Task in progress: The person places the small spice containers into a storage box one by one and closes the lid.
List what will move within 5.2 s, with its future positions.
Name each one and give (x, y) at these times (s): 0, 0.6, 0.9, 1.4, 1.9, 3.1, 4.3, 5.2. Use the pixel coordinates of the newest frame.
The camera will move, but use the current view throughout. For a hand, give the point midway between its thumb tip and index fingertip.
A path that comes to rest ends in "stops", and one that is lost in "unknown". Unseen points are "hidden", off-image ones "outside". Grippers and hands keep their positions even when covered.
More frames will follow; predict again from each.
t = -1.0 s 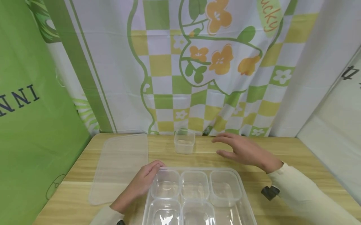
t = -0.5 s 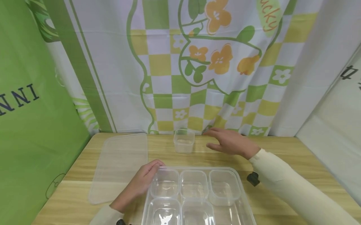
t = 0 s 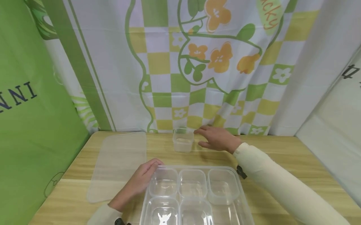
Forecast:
small clear plastic container: (183, 139) (183, 139) (184, 139) (185, 139) (186, 140) (189, 132) (201, 134) (217, 152)
right hand: (199, 138) (196, 135) (196, 138) (195, 141) (196, 141) (199, 132) (216, 137) (234, 156)

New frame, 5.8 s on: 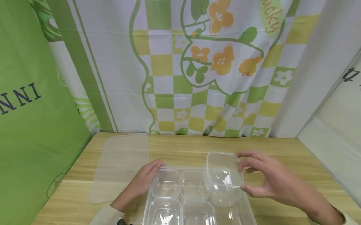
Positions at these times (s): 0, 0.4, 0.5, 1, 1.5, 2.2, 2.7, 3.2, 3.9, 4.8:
small clear plastic container: (224, 172) (230, 183) (231, 186) (236, 194) (238, 204) (237, 209) (233, 211) (232, 213) stops
right hand: (243, 179) (249, 191) (250, 194) (254, 203) (258, 212) (260, 223) (255, 224) (252, 224) stops

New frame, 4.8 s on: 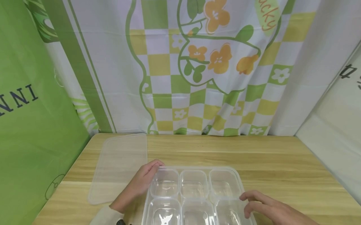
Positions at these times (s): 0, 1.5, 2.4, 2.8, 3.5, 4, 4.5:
left hand: (165, 165) (164, 164) (119, 158) (104, 160) (102, 167) (102, 156) (101, 148)
right hand: (251, 224) (234, 170) stops

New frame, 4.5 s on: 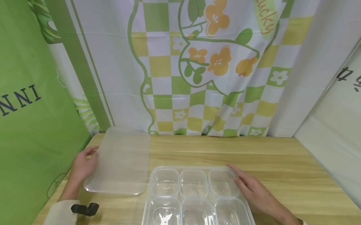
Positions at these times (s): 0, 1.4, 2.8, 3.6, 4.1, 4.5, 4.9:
translucent storage box lid: (120, 161) (130, 147) (183, 162) (186, 163) (182, 158) (184, 160) (189, 163)
left hand: (102, 148) (118, 138) (174, 183) (180, 191) (182, 189) (177, 184) (148, 149)
right hand: (232, 169) (233, 166) (224, 151) (224, 154) (223, 158) (227, 160) (236, 165)

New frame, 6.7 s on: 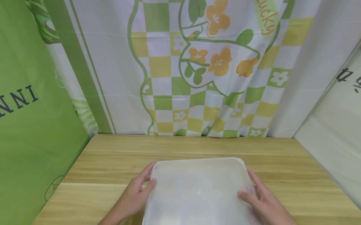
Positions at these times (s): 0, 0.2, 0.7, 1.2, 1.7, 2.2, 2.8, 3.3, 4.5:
right hand: (244, 177) (244, 180) (242, 184) (241, 183) (239, 186) (237, 175) (236, 166) (236, 169) unknown

